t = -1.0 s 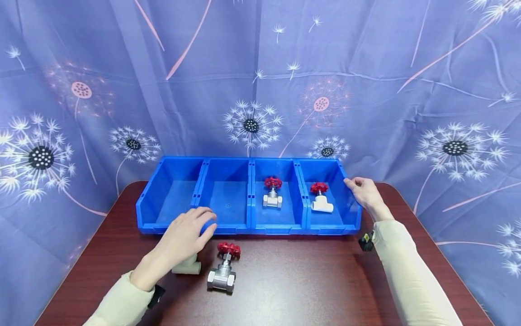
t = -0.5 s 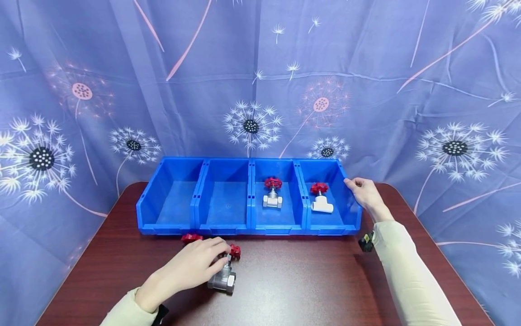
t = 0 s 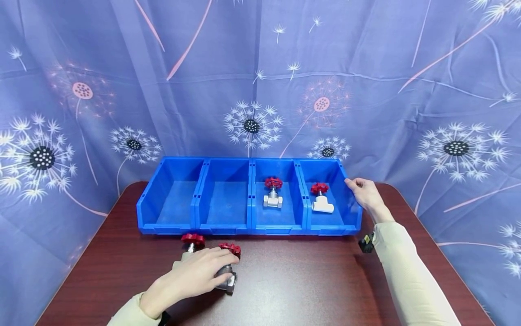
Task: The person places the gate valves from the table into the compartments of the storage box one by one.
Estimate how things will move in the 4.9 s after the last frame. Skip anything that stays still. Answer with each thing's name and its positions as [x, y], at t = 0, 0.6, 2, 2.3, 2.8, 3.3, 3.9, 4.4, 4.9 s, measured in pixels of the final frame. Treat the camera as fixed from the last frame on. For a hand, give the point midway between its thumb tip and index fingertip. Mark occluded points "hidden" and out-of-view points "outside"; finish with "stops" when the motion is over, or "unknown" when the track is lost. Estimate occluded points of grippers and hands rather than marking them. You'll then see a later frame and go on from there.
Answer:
steel gate valve with red handwheel: [225, 271] [225, 271] [225, 270] [225, 270] [223, 262] [221, 243] [219, 224] [221, 205] [227, 198]
left hand: [237, 268] [238, 278] [235, 285] [234, 286] [233, 276] [233, 258] [232, 236] [234, 216] [241, 207]

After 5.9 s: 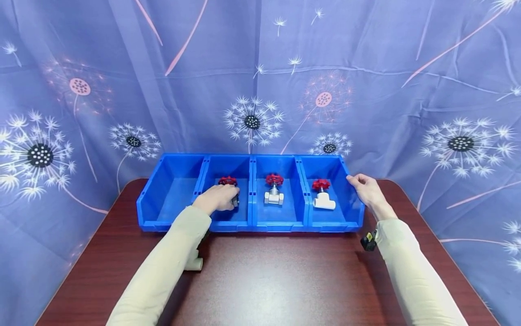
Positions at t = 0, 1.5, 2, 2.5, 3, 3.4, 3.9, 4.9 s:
left hand: [239, 203] [240, 202] [240, 200] [245, 200] [246, 196] [239, 196] [219, 207] [204, 242]

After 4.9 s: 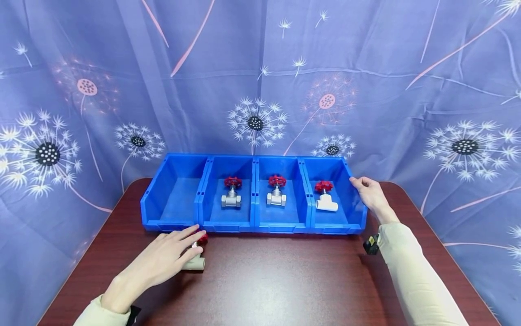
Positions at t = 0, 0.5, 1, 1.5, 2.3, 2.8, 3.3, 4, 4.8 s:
beige plastic gate valve with red handwheel: [193, 253] [193, 253] [193, 253] [193, 253] [193, 253] [190, 253] [186, 244] [176, 222] [176, 200]
left hand: [206, 241] [210, 252] [211, 259] [206, 264] [202, 267] [199, 268] [196, 257] [190, 234] [190, 212]

